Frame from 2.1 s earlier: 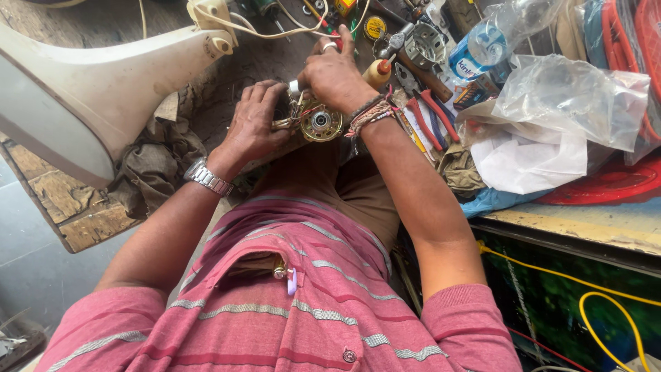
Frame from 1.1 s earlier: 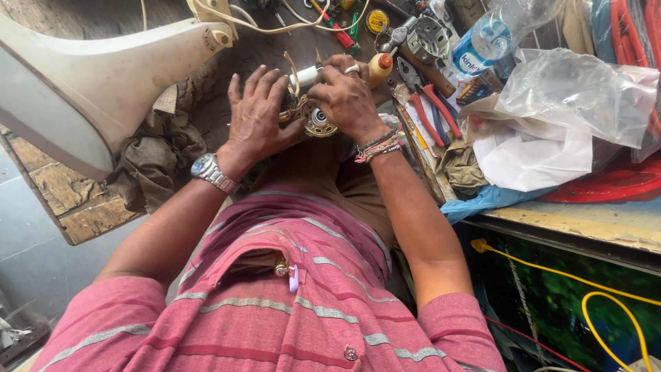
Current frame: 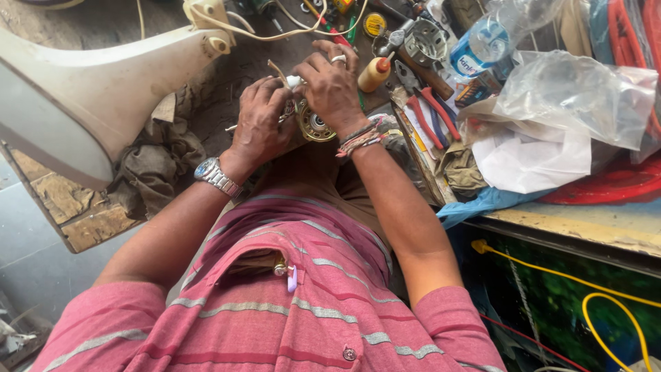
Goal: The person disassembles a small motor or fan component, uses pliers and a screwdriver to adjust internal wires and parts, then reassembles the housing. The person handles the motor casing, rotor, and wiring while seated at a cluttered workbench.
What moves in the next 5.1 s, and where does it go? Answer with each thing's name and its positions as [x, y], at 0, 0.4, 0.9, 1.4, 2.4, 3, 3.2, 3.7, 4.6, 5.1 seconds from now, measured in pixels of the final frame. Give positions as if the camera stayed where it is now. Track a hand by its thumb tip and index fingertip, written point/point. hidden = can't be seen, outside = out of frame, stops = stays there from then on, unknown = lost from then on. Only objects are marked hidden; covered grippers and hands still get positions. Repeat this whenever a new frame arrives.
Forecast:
motor stator with copper windings: [288, 110] [285, 107] [270, 109] stops
green rotor with steel shaft: [266, 7] [266, 7] [266, 7] [266, 7] [286, 14] [336, 99] [310, 107] [275, 117] [273, 106] [282, 110]
grey metal motor housing: hidden outside outside outside outside [234, 1] stops
left hand: [291, 117]/[290, 91] [293, 113]/[283, 84] [262, 95]/[244, 68] outside outside [229, 60]/[234, 34] [267, 135]/[238, 85] [282, 144]/[247, 92] [279, 140]/[248, 76] [279, 141]/[255, 83]
right hand: [294, 88]/[295, 68] [323, 150]/[327, 137] [347, 155]/[347, 145] [300, 43]/[302, 28] [285, 34]/[307, 20] [338, 113]/[348, 79] [320, 122]/[325, 89] [301, 121]/[292, 104] [280, 112]/[294, 68] [296, 137]/[312, 104]

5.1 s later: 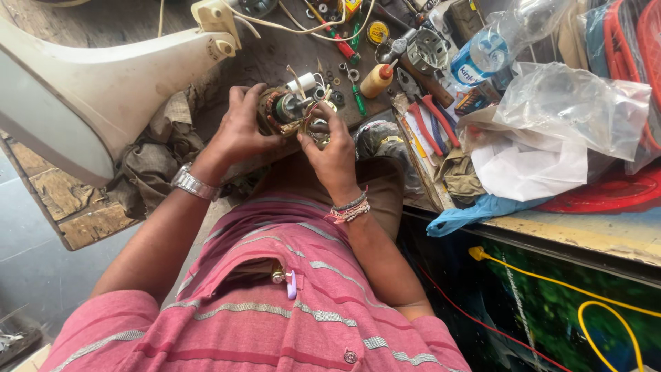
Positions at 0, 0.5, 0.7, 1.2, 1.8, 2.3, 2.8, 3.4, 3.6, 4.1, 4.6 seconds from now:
motor stator with copper windings: [279, 112] [276, 117] [272, 117] [271, 94] [276, 94] [276, 92] [277, 95] [287, 94] [289, 98] [289, 99] [282, 91]
brass motor end cover: [319, 123] [315, 126] [315, 124] [304, 134] [304, 134] [304, 134] [304, 134] [304, 134] hidden hidden hidden
green rotor with steel shaft: [290, 107] [287, 110] [281, 113] [273, 87] [278, 92] [277, 93] [278, 97] [287, 98] [290, 104] [290, 102] [269, 86]
white cylindrical capacitor: [302, 83] [302, 83] [299, 85] [294, 69] [299, 68] hidden hidden hidden hidden hidden hidden
left hand: [284, 139]/[262, 82] [268, 87]/[277, 96] [261, 89]/[272, 93] [243, 73]/[258, 69] [248, 77]/[259, 68] [250, 78]/[260, 66] [252, 82]/[261, 68] [255, 83]/[264, 63] [260, 86]/[268, 67] [260, 89]/[270, 72] [242, 72]/[268, 71]
right hand: [301, 136]/[318, 104] [295, 140]/[308, 106] [299, 139]/[309, 107] [305, 112]/[313, 83] [294, 89]/[296, 73] [289, 98]/[292, 83] [290, 104]/[294, 91] [312, 121]/[321, 95] [295, 123]/[298, 96] [288, 117]/[302, 94] [310, 123]/[309, 110]

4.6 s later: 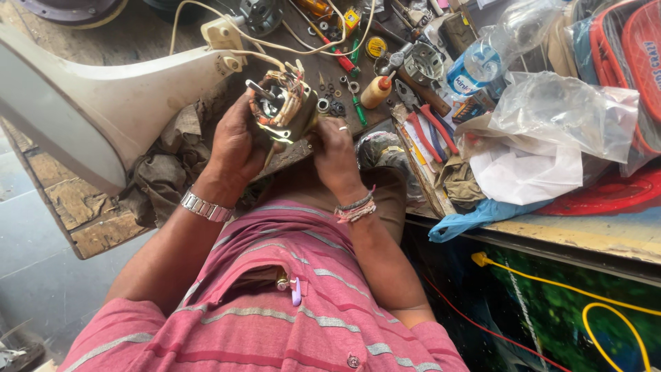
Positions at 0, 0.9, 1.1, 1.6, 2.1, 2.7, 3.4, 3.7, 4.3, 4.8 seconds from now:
motor stator with copper windings: [283, 106] [303, 120] [305, 120] [268, 97] [256, 104] [253, 107] [285, 114] [286, 117] [284, 115] [284, 122]
brass motor end cover: hidden hidden hidden [326, 141] [309, 140] [322, 123] [361, 117] [363, 116] [310, 130] [304, 140]
green rotor with steel shaft: [273, 101] [304, 117] [305, 117] [266, 95] [253, 101] [249, 106] [287, 114] [291, 116] [317, 132] [310, 144]
left hand: [247, 90]/[271, 88] [270, 101]/[289, 90] [270, 101]/[287, 90] [232, 89]/[246, 73] [222, 98]/[237, 80] [222, 102]/[243, 84] [260, 116]/[266, 86] [265, 122]/[258, 97] [271, 128]/[262, 102] [275, 142]/[266, 104]
right hand: [310, 136]/[309, 124] [293, 137]/[300, 122] [297, 131]/[304, 118] [315, 155]/[343, 120] [307, 151]/[332, 125] [341, 122]/[343, 111] [408, 111]/[365, 87] [345, 141]/[383, 113] [282, 153]/[327, 114] [274, 159]/[325, 115]

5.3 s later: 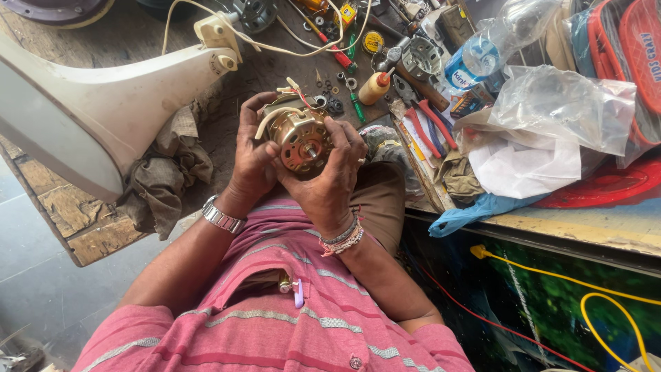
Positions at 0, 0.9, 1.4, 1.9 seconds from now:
motor stator with copper windings: [286, 123] [295, 143] [295, 150] [291, 151]
brass motor end cover: [305, 146] [268, 158] [270, 160] [282, 174]
green rotor with steel shaft: [311, 151] [262, 161] [261, 163] [279, 178]
white cylindrical capacitor: hidden [321, 123] [343, 127] hidden
left hand: [274, 147]/[273, 93] [239, 140]/[289, 112] [242, 149]/[294, 121] [264, 165]/[299, 126]
right hand: [271, 159]/[329, 119] [321, 138]/[308, 110] [321, 138]/[325, 129] [306, 143]/[310, 130]

